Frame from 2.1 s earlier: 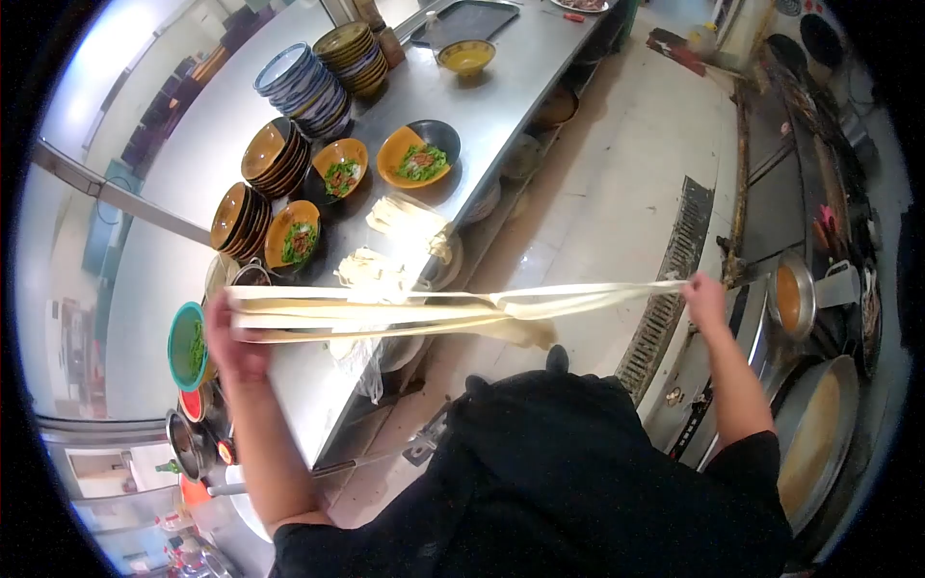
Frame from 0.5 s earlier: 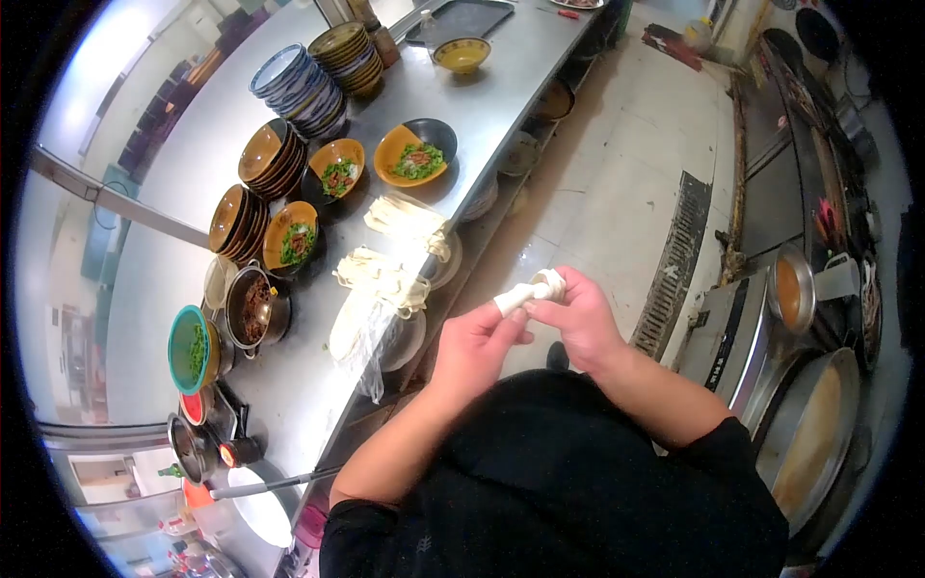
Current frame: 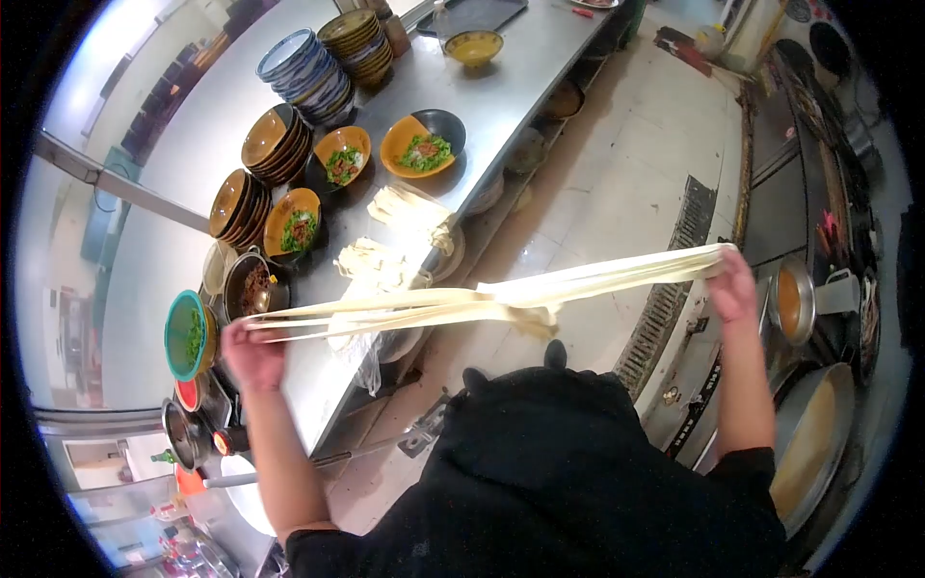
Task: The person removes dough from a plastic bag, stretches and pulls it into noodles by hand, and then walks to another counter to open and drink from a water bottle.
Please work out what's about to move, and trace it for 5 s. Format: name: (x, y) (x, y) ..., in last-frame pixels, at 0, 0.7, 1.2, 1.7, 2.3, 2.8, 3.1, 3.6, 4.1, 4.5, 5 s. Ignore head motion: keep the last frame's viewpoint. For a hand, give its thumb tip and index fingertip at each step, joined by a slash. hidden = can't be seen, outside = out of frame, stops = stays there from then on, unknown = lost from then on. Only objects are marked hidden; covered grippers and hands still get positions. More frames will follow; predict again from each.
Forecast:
hand-pulled noodle dough: (499, 301) (484, 316) (554, 293) (554, 290) (509, 305) (510, 328) (585, 284) (503, 280) (401, 210) (368, 224) (403, 292)
left hand: (241, 320)/(246, 325) (306, 330)/(333, 293) (526, 310)/(536, 287) (531, 315)/(526, 297) (204, 330)/(203, 340) (175, 287)/(189, 272) (515, 293)/(518, 300) (520, 335)/(505, 290) (530, 335)/(530, 316) (512, 344)/(509, 330) (435, 376)/(427, 364)
right hand: (726, 249)/(720, 244) (661, 273)/(649, 268) (563, 297)/(566, 281) (545, 310)/(545, 288) (793, 235)/(785, 228) (740, 247)/(733, 238) (609, 302)/(606, 268) (535, 299)/(557, 273) (557, 333)/(602, 291) (502, 340)/(545, 253) (217, 361)/(221, 340)

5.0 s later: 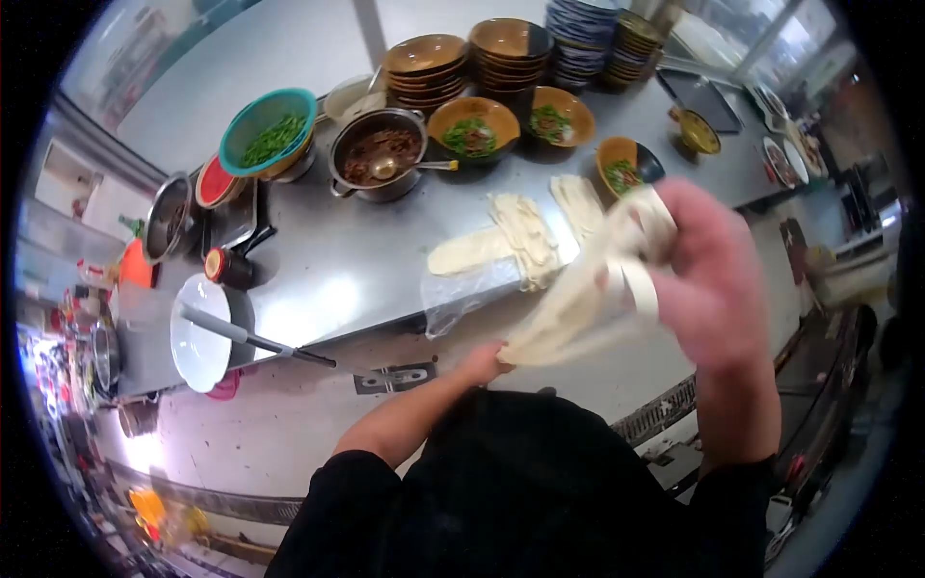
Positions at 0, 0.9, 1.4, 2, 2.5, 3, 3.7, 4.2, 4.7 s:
hand-pulled noodle dough: (585, 289) (465, 258) (465, 258) hidden hidden hidden hidden hidden hidden
clear water bottle with blue label: hidden hidden hidden hidden hidden (825, 128) (817, 124) (836, 129) (851, 153)
white bottle cap: hidden hidden hidden hidden hidden hidden hidden (831, 131) (847, 151)
left hand: (514, 367)/(510, 350) (478, 335)/(468, 323) (588, 327)/(575, 320) (700, 258)/(690, 258) (770, 223)/(764, 223) (771, 226)/(769, 229) (808, 234)/(805, 237) (814, 197)/(811, 197) (839, 165)/(836, 153)
right hand: (610, 267)/(637, 249) (570, 358)/(573, 327) (670, 415)/(669, 418) (753, 326)/(748, 330) (782, 333)/(780, 337) (831, 198)/(830, 200) (809, 121)/(810, 122) (831, 129)/(831, 129) (847, 152)/(845, 150)

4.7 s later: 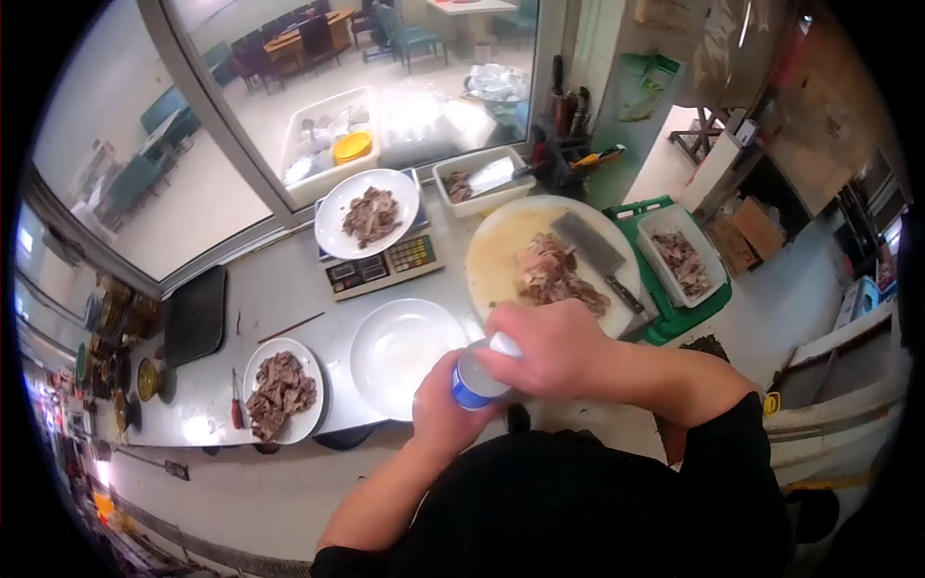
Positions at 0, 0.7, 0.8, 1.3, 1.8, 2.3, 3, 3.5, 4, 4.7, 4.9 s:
clear water bottle with blue label: (478, 379) (377, 506) (386, 491) (375, 525) (332, 515) (274, 570) outside outside stops
white bottle cap: (504, 345) hidden hidden hidden (370, 503) (539, 344) (578, 352) (575, 358) stops
left hand: (501, 396)/(463, 350) (468, 499)/(448, 442) (462, 481)/(426, 436) (454, 504)/(466, 445) (406, 524)/(412, 448) (362, 539)/(349, 522) outside unknown
right hand: (487, 356)/(500, 335) (411, 463)/(430, 446) (421, 421)/(443, 411) (425, 490)/(440, 463) (410, 573)/(374, 545) (541, 380)/(525, 336) (579, 379)/(572, 342) (575, 385)/(566, 349) stops

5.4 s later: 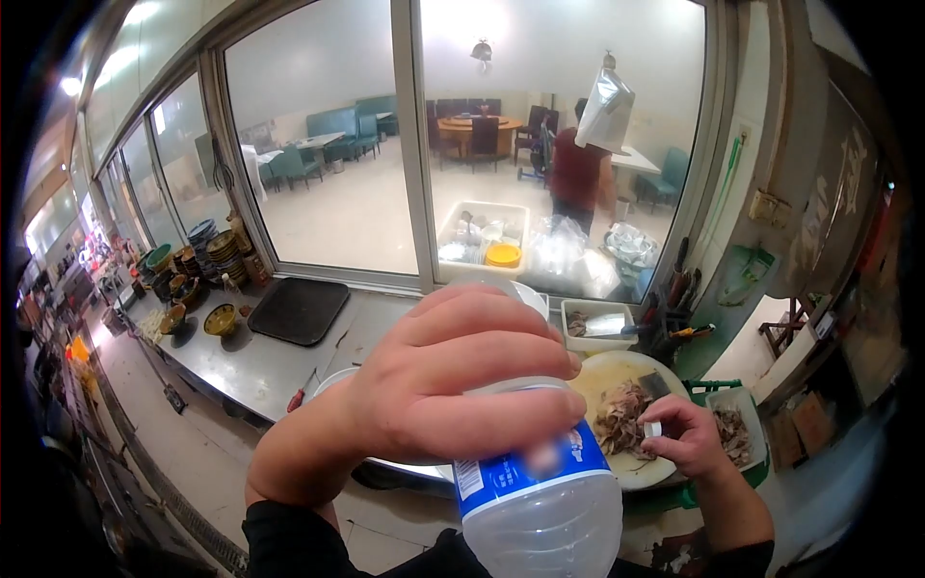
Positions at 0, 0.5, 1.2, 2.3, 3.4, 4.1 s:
clear water bottle with blue label: (526, 447) (525, 446) hidden (496, 425) (489, 408) (487, 401)

